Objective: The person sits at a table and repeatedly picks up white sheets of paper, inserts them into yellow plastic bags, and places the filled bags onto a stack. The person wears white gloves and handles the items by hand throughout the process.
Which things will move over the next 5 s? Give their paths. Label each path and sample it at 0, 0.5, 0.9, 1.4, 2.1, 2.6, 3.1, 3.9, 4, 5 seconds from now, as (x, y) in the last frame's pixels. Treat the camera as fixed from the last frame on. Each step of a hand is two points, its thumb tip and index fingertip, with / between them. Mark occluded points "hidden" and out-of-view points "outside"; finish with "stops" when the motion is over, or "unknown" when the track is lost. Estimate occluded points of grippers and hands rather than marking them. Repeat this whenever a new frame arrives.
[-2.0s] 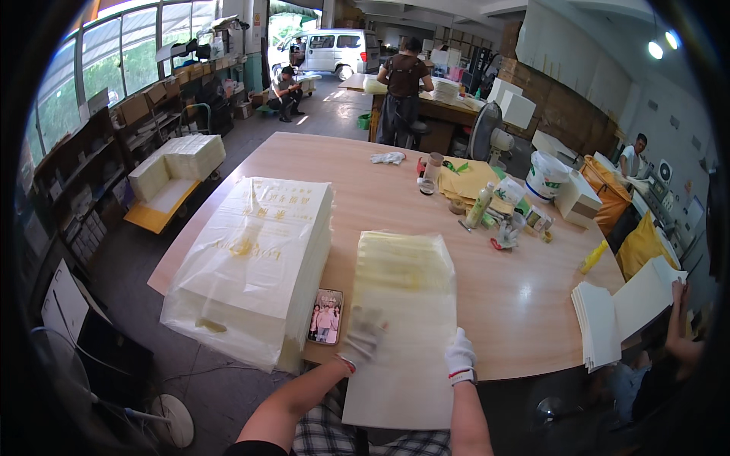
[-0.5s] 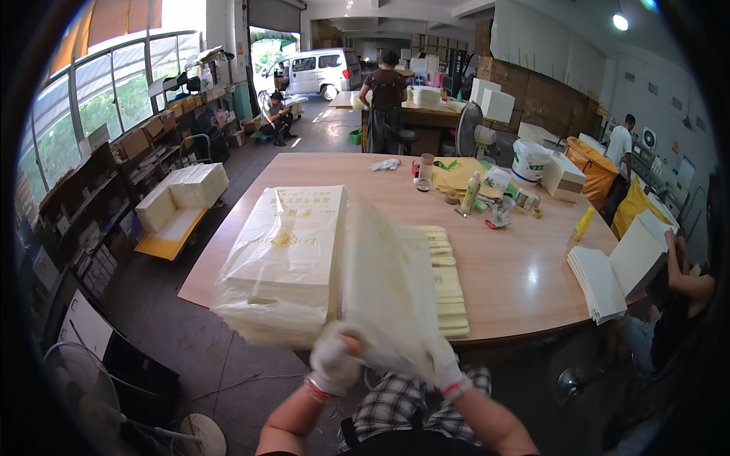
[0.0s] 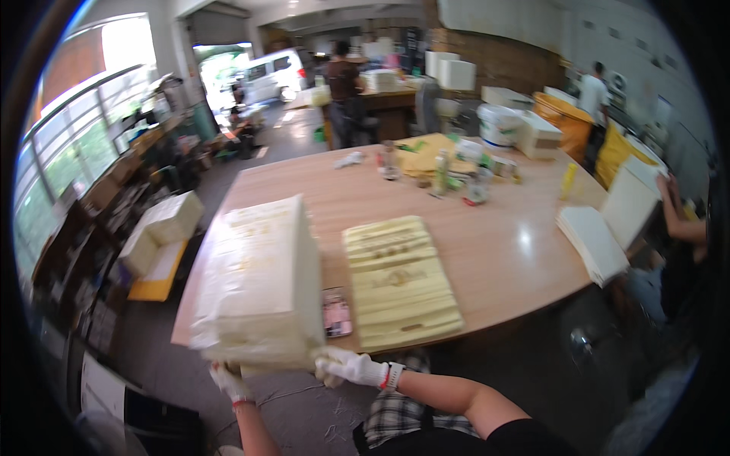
stack of white paper sheets: (593, 243) (593, 243) (586, 243) (580, 255) (547, 265) (518, 276) (515, 265) stops
yellow printed plastic bag: (399, 279) (399, 279) (399, 279) (399, 279) (399, 279) (399, 279) (399, 279) (399, 279) (399, 279) (380, 276)
left hand: (215, 359)/(217, 360) (457, 351)/(463, 343) (513, 325)/(516, 300) (516, 322)/(520, 297) (514, 323)/(516, 306) outside outside (385, 357)/(382, 354) (393, 349)/(388, 346) (387, 284)/(392, 280)
right hand: (321, 361)/(316, 363) (578, 305)/(575, 304) (613, 244)/(623, 237) (602, 237)/(610, 241) (569, 247)/(578, 254) (540, 257)/(552, 264) (461, 296)/(466, 278) (431, 315)/(440, 296) (430, 319)/(439, 301) (412, 321)/(422, 310)

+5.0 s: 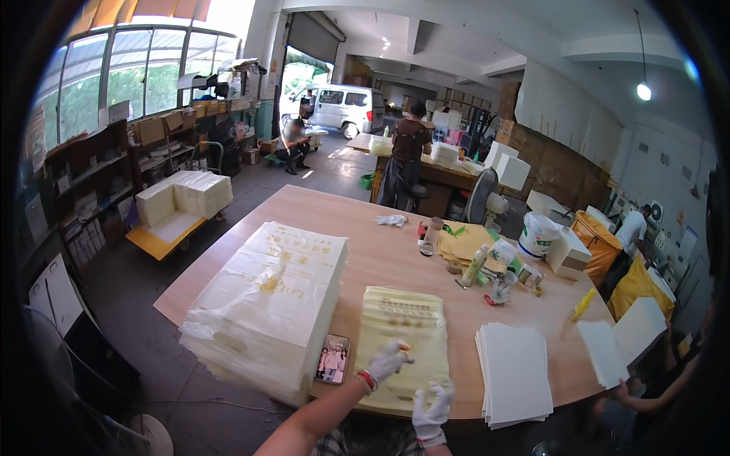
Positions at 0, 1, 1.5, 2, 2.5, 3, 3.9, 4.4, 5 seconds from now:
yellow printed plastic bag: (403, 342) (419, 353) (419, 353) (406, 345) (411, 362) (405, 384) (404, 414) (274, 275) (274, 290)
white paper sheet: (517, 372) (527, 371) (471, 436) (446, 413) (404, 428) (392, 433) (412, 414) (279, 268) hidden
left hand: (404, 351)/(409, 350) (451, 439)/(453, 433) (433, 455)/(437, 429) (406, 370)/(402, 348) (421, 427)/(427, 412) (355, 416)/(358, 404) outside (209, 303)/(209, 304) (346, 388)/(340, 374)
right hand: (414, 392)/(427, 386) (506, 411)/(510, 407) (482, 443)/(467, 438) (457, 448)/(462, 436) (451, 412)/(465, 401) (441, 439)/(455, 412) outside (312, 365)/(303, 361) (409, 450)/(403, 447)

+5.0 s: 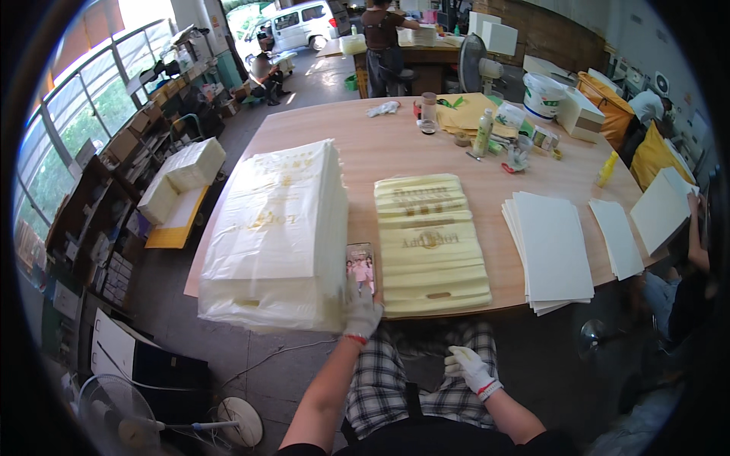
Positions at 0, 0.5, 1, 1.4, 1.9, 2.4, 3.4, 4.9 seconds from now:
white paper sheet: hidden hidden hidden hidden hidden hidden (551, 248) (540, 289)
left hand: (377, 300)/(366, 286) (388, 291)/(377, 279) (431, 297)/(426, 293) (391, 261)/(377, 252) (370, 266)/(354, 253) (401, 273)/(390, 264) (431, 256)/(431, 261) (495, 320)/(499, 319)
right hand: (456, 351)/(450, 349) (468, 356)/(461, 353) (464, 351)/(457, 349) (448, 308)/(438, 307) (444, 349)/(435, 347) (446, 356)/(438, 353) (455, 280)/(453, 279) (507, 337)/(512, 333)

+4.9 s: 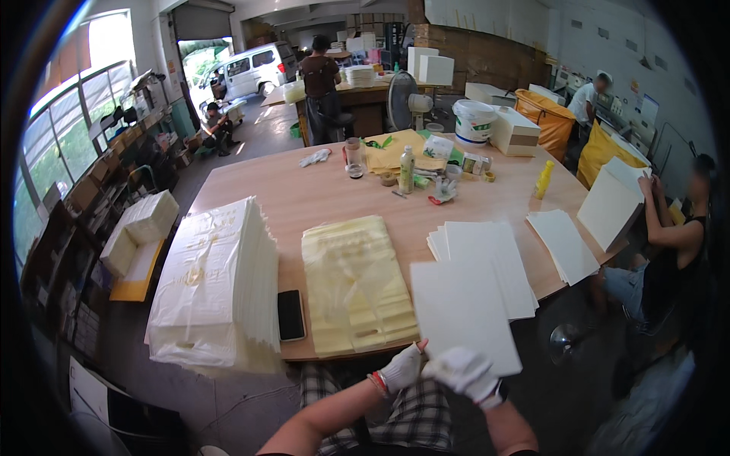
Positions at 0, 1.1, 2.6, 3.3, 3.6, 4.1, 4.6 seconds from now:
yellow printed plastic bag: (356, 285) (353, 276) (367, 383) (272, 298) (200, 273) stops
white paper sheet: (463, 317) (396, 330) (364, 380) (260, 301) (194, 268) hidden hidden
left hand: (430, 350)/(437, 348) (403, 317)/(407, 303) outside/(337, 452) (238, 382)/(240, 388) (150, 323)/(152, 322) (347, 370)/(346, 365) (369, 330)/(363, 332)
right hand: (437, 367)/(445, 361) (434, 369)/(436, 361) (409, 453)/(410, 444) (332, 365)/(331, 343) (234, 339)/(233, 343) (395, 392)/(390, 390) (397, 375)/(392, 372)

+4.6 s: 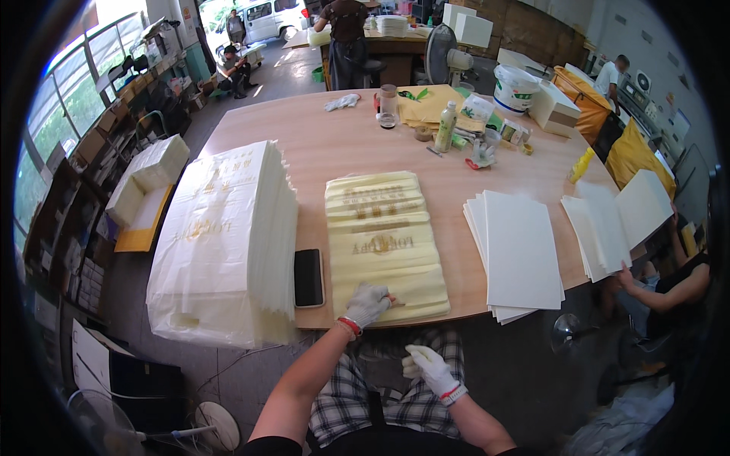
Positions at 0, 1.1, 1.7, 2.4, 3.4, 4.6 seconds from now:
yellow printed plastic bag: (383, 245) (363, 244) (368, 255) (368, 255) (388, 265) (386, 327)
white paper sheet: hidden (520, 249) (524, 267) (477, 318) (393, 318) (384, 332)
left hand: (391, 300)/(384, 301) (393, 289)/(389, 257) (458, 334)/(463, 327) (438, 376)/(447, 349) (369, 306)/(370, 293) (344, 410)/(348, 408)
right hand: (416, 352)/(409, 347) (412, 322)/(413, 313) (492, 298)/(493, 300) (461, 342)/(464, 330) (446, 295)/(449, 276) (460, 406)/(461, 391)

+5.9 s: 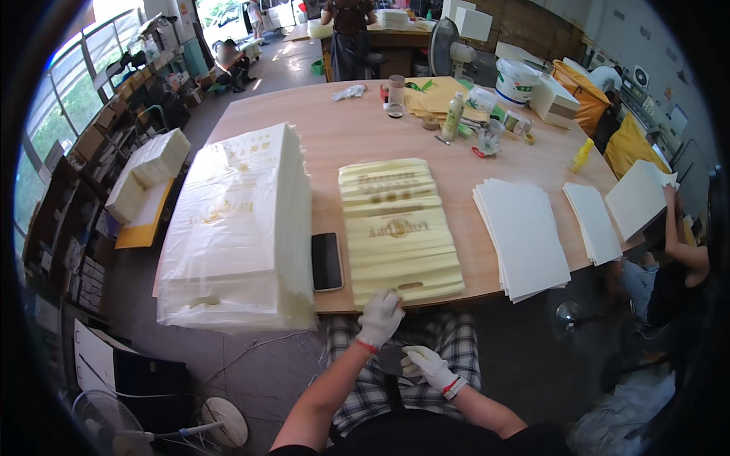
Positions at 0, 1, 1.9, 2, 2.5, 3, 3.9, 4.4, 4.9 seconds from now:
yellow printed plastic bag: (398, 231) (408, 222) (400, 234) (400, 234) (400, 234) (392, 232) (391, 266) (400, 312) (413, 304)
white paper sheet: hidden (524, 226) (533, 233) (539, 235) (495, 311) (495, 301) (422, 307) (420, 337) (421, 303)
left hand: (400, 305)/(398, 299) (388, 224)/(390, 224) (433, 316)/(442, 305) (468, 333)/(472, 327) (455, 343)/(453, 314) (409, 265)/(407, 238) (346, 299)/(343, 291) (361, 376)/(356, 372) (368, 393)/(367, 388)
right hand: (411, 354)/(405, 351) (423, 280)/(437, 265) (513, 281)/(521, 266) (520, 278)/(525, 269) (516, 322)/(497, 321) (484, 345)/(487, 330) (456, 300)/(458, 294) (461, 368)/(465, 367) (480, 372)/(486, 372)

